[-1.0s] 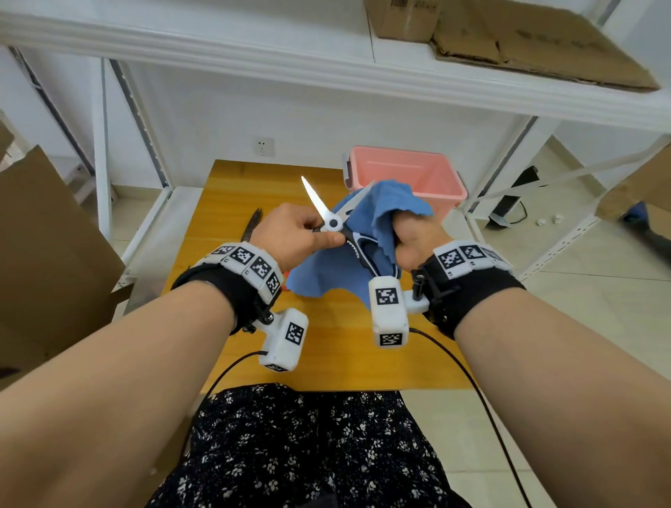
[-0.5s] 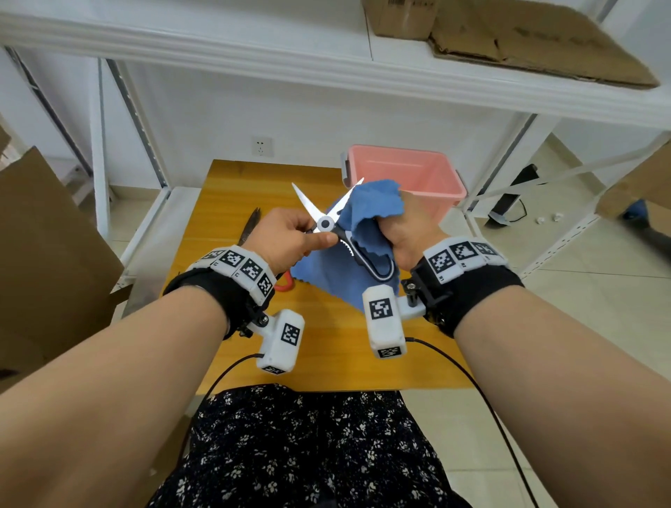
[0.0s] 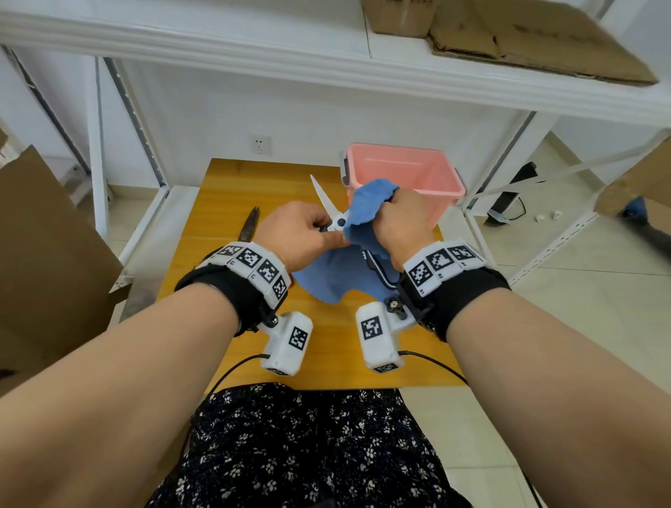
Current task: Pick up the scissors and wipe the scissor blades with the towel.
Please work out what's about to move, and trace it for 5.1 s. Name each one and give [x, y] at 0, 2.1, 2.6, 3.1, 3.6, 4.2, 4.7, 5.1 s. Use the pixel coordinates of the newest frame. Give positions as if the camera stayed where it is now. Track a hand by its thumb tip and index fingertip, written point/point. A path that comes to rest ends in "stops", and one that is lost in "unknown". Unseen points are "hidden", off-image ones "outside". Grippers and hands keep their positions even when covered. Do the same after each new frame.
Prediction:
black and white kitchen scissors: [340, 223] [342, 233] [325, 229] [319, 228] [330, 236] [326, 235] [318, 228] [318, 227]
blue towel: [354, 243] hidden hidden [363, 213] [347, 219] [368, 214] [364, 212] [349, 227]
left hand: [354, 231]/[320, 241] [350, 246]/[332, 250] [334, 241]/[308, 250] [327, 239]/[305, 250] [342, 244]/[315, 248] [337, 246]/[306, 254] [328, 240]/[300, 250] [329, 237]/[301, 246]

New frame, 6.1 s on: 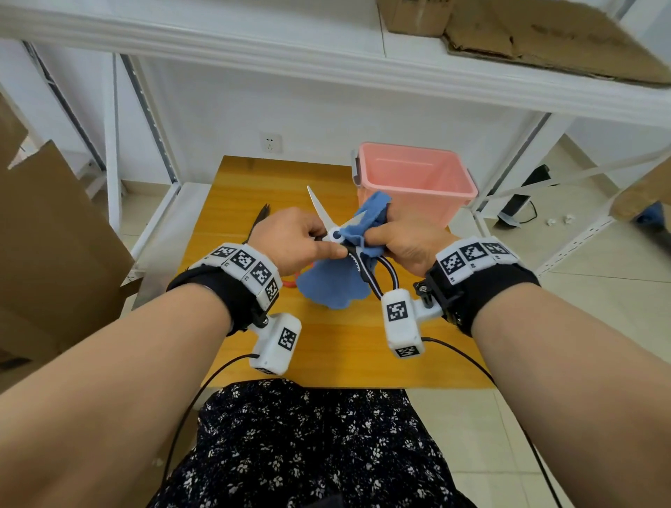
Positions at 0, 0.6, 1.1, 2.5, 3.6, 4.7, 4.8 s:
black and white kitchen scissors: [337, 235] [333, 238] [320, 230] [292, 195] [327, 198] [325, 205] [329, 204]
blue towel: [351, 249] [384, 200] [390, 214] [361, 256] [349, 230] [349, 236] [351, 237]
left hand: [347, 246]/[307, 252] [340, 254]/[313, 256] [329, 246]/[305, 252] [292, 191]/[307, 207] [330, 207]/[331, 205] [331, 210]/[336, 206] [335, 211]/[339, 208]
right hand: [360, 243]/[355, 236] [397, 183]/[394, 174] [414, 186]/[406, 184] [382, 221]/[369, 221] [350, 207]/[344, 203] [343, 202]/[341, 205] [344, 201]/[343, 203]

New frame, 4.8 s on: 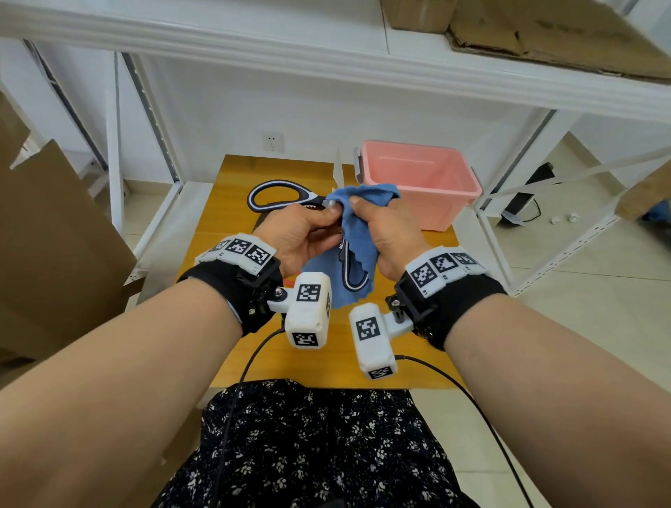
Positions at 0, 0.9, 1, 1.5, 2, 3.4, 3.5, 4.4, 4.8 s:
black and white kitchen scissors: [332, 203] [338, 200] [347, 202] [331, 183] [325, 184] [347, 205] [344, 205] [293, 206] [298, 211]
blue towel: [354, 237] [358, 234] [362, 233] [364, 220] [358, 224] [368, 223] [368, 226] [349, 238] [349, 261]
left hand: [339, 211]/[342, 207] [344, 208]/[346, 202] [348, 209]/[351, 206] [330, 189]/[332, 186] [322, 188]/[327, 189] [347, 211]/[349, 215] [344, 213]/[347, 215] [290, 214]/[298, 210] [296, 218]/[302, 213]
right hand: [348, 200]/[347, 202] [357, 189]/[352, 199] [366, 186]/[357, 202] [373, 170]/[350, 191] [371, 182]/[345, 190] [381, 180]/[373, 201] [380, 180]/[376, 202] [372, 194]/[349, 202] [364, 210]/[349, 221]

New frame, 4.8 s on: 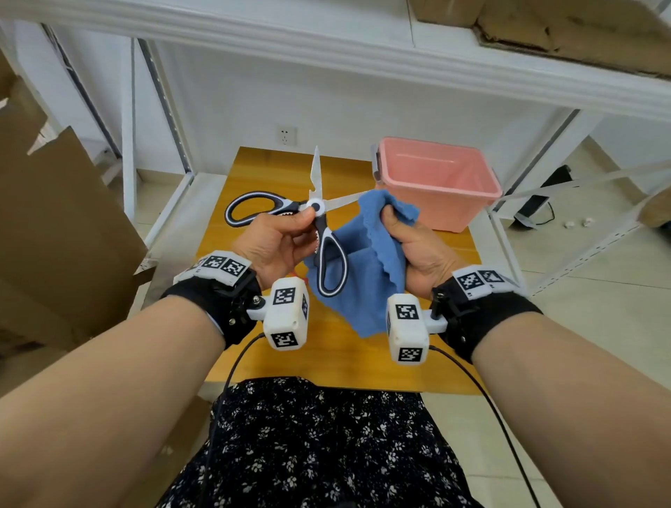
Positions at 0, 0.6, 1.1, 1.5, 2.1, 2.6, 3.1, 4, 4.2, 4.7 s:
black and white kitchen scissors: [317, 206] [328, 221] [336, 228] [338, 228] [338, 227] [331, 232] [343, 228] [344, 221] [344, 222] [338, 225]
blue towel: [367, 260] [391, 235] [363, 264] [362, 267] [359, 265] [358, 268] [364, 263] [373, 248] [373, 249] [362, 259]
left hand: [315, 213]/[321, 209] [324, 221]/[332, 226] [342, 234]/[336, 239] [340, 247]/[343, 240] [342, 246]/[344, 249] [326, 250]/[328, 242] [344, 236]/[337, 235] [339, 220]/[342, 229] [341, 223]/[341, 231] [341, 243]/[350, 237]
right hand: [385, 208]/[368, 219] [422, 191]/[401, 194] [353, 228]/[346, 228] [351, 220]/[348, 227] [345, 214]/[346, 228] [346, 226]/[345, 229] [365, 211]/[379, 236] [410, 189]/[365, 201] [405, 193]/[374, 209] [356, 223]/[356, 225]

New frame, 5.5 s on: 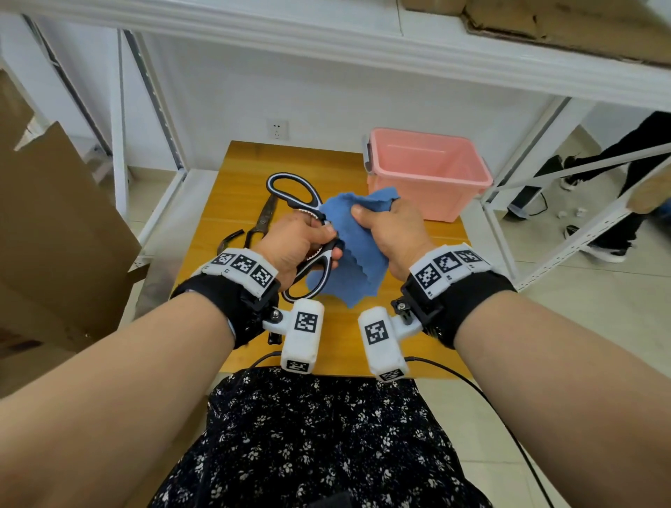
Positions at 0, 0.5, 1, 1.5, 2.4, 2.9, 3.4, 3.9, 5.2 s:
black and white kitchen scissors: [329, 227] [342, 227] [351, 228] [349, 227] [356, 234] [340, 233] [327, 223] stops
blue towel: [354, 245] [364, 251] [371, 248] [367, 242] [376, 244] [383, 242] [364, 240] [360, 239] [361, 253]
left hand: [333, 230]/[330, 233] [343, 225]/[340, 228] [352, 227]/[353, 233] [349, 227]/[349, 232] [356, 234]/[360, 242] [342, 233]/[346, 240] [324, 223]/[330, 227] [323, 223]/[329, 228] [340, 242]/[343, 238]
right hand: [351, 209]/[354, 218] [365, 198]/[360, 213] [380, 194]/[383, 213] [376, 187]/[380, 214] [396, 196]/[397, 204] [424, 189]/[418, 209] [384, 192]/[375, 207] [371, 200]/[367, 201] [339, 210]/[347, 220]

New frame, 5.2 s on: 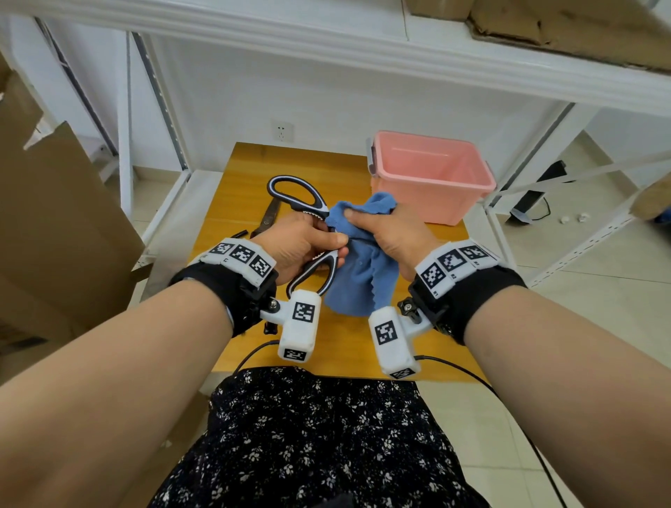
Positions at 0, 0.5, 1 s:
blue towel: [364, 255] [375, 255] [374, 239]
right hand: [343, 212]/[351, 222] [374, 218]/[377, 221] [357, 206]/[363, 214]

